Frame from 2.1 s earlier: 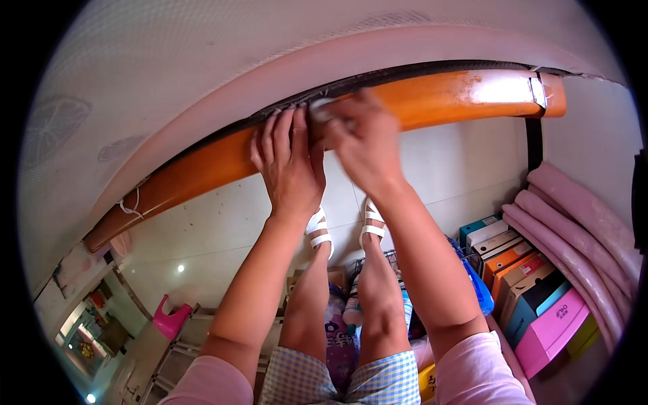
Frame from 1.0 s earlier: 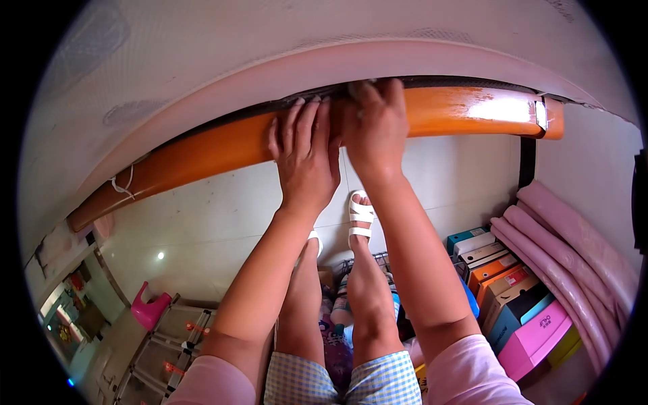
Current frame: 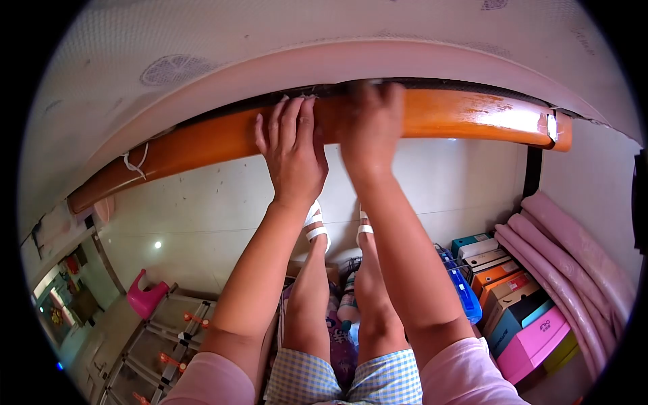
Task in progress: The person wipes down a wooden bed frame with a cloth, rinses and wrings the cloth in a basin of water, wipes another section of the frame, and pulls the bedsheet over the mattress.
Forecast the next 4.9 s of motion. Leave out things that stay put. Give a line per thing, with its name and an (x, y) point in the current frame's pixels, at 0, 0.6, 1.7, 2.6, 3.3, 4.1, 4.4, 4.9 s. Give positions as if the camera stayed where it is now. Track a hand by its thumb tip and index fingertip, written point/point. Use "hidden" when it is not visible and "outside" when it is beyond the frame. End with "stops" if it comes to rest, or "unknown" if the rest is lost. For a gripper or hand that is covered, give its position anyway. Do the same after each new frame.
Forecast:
small white cloth: (369, 85) (304, 105) (367, 109) (373, 99) (325, 96) (280, 125) (308, 138) (306, 166)
left hand: (315, 130)/(311, 101) (307, 137)/(303, 120) (275, 100)/(271, 91) (278, 130)/(275, 105) (279, 139)/(278, 113) (261, 143)/(274, 122) (265, 156)/(277, 143) (231, 163)/(235, 133)
right hand: (354, 100)/(356, 82) (312, 120)/(307, 103) (363, 108)/(380, 95) (357, 110)/(373, 95) (312, 101)/(325, 84) (275, 127)/(273, 111) (295, 135)/(287, 120) (310, 170)/(291, 155)

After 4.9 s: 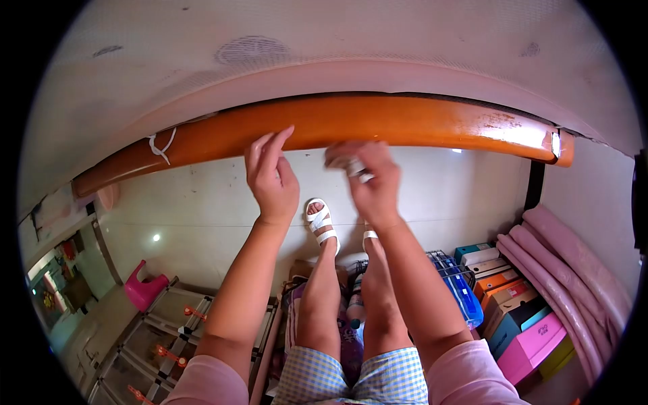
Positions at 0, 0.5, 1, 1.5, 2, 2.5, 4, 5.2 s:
small white cloth: (349, 164) (438, 141) (461, 156) (493, 130) (482, 118) (479, 115) (466, 112) (442, 110)
left hand: (274, 155)/(284, 125) (312, 175)/(338, 164) (421, 139)/(436, 112) (439, 131)/(449, 106) (435, 133)/(448, 108) (441, 132)/(453, 106) (424, 128)/(433, 102) (396, 122)/(402, 91)
right hand: (350, 168)/(337, 152) (434, 160)/(446, 133) (465, 162)/(467, 152) (491, 127)/(500, 125) (481, 122)/(492, 105) (472, 118)/(484, 101) (464, 112)/(472, 103) (439, 111)/(447, 99)

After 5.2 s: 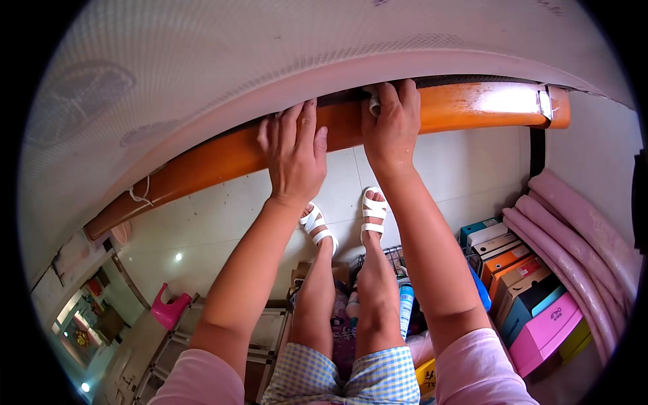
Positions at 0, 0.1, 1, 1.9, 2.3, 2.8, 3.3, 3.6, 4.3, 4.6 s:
small white cloth: (373, 100) (374, 101) (361, 101) (305, 121) (330, 124) (321, 110) (295, 119) (261, 128) (278, 128) (236, 142)
left hand: (320, 129)/(314, 95) (321, 132)/(317, 99) (314, 141)/(314, 115) (287, 201)/(295, 202) (269, 140)/(265, 114) (276, 145)/(266, 119) (276, 151)/(267, 125) (278, 155)/(267, 130) (242, 156)/(230, 135) (240, 158)/(233, 138)
right hand: (370, 101)/(374, 86) (369, 100)/(374, 86) (342, 103)/(349, 88) (298, 142)/(280, 124) (333, 127)/(331, 109) (323, 113)/(323, 93) (289, 119)/(284, 92) (267, 130)/(256, 118) (291, 128)/(277, 112) (249, 143)/(238, 132)

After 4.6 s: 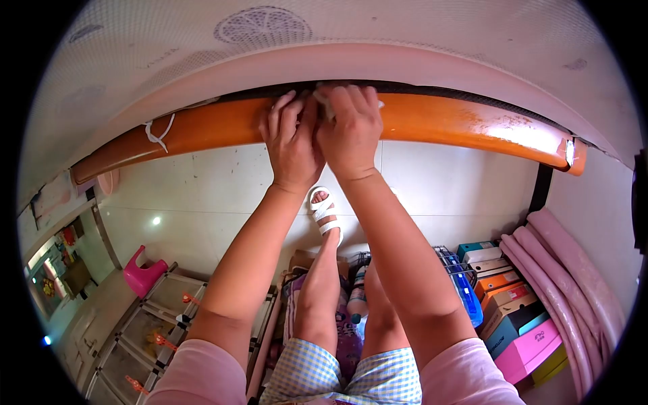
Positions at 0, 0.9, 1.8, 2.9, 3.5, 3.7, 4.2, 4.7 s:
small white cloth: (324, 99) (273, 161) (371, 176) (509, 183) (500, 189) (494, 186) (472, 207) (492, 192)
left hand: (315, 119)/(317, 94) (285, 180)/(288, 170) (354, 190)/(330, 158) (495, 148)/(506, 110) (508, 156)/(481, 163) (504, 161)/(468, 167) (498, 157)/(488, 159) (463, 196)/(473, 188)
right hand: (336, 105)/(334, 89) (290, 169)/(271, 150) (369, 183)/(374, 168) (508, 181)/(509, 170) (492, 201)/(500, 184) (486, 201)/(494, 183) (476, 207)/(480, 183) (495, 197)/(499, 187)

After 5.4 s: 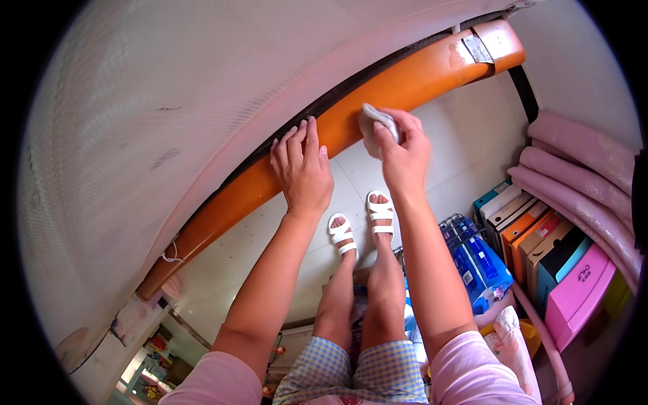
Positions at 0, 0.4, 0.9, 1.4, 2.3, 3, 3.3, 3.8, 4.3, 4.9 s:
small white cloth: (377, 128) (331, 119) (346, 97) (359, 92) (374, 97) (358, 78) (308, 114) (351, 104) (343, 96) (348, 101)
right hand: (381, 131)/(380, 114) (345, 115)/(342, 103) (351, 102)/(346, 90) (357, 102)/(361, 85) (373, 98)/(372, 90) (341, 101)/(337, 90) (318, 120)/(309, 111) (368, 93)/(362, 85) (349, 100)/(342, 84) (352, 100)/(355, 82)

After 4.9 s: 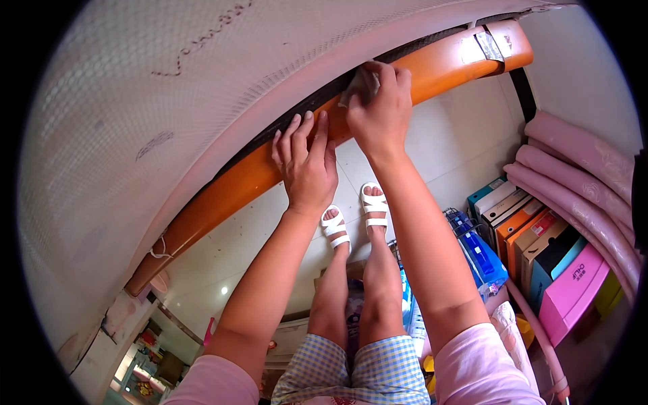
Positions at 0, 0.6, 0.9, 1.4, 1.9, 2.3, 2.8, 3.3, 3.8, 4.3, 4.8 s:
small white cloth: (359, 87) (308, 118) (299, 119) (331, 122) (287, 163) (297, 188) (426, 142) (483, 87) (459, 33) (445, 41) (460, 45)
left hand: (328, 143)/(325, 115) (327, 146)/(327, 118) (320, 151)/(325, 123) (311, 184)/(319, 170) (284, 233)/(288, 216) (284, 224)/(273, 202) (370, 129)/(392, 89) (421, 96)/(421, 56) stops
right hand: (364, 87)/(368, 67) (329, 132)/(318, 127) (317, 136)/(307, 134) (354, 125)/(338, 116) (307, 174)/(292, 163) (299, 196)/(294, 179) (423, 139)/(426, 132) (492, 78)/(486, 80) (447, 40)/(459, 30) (438, 55)/(444, 41) (454, 51)/(455, 36)

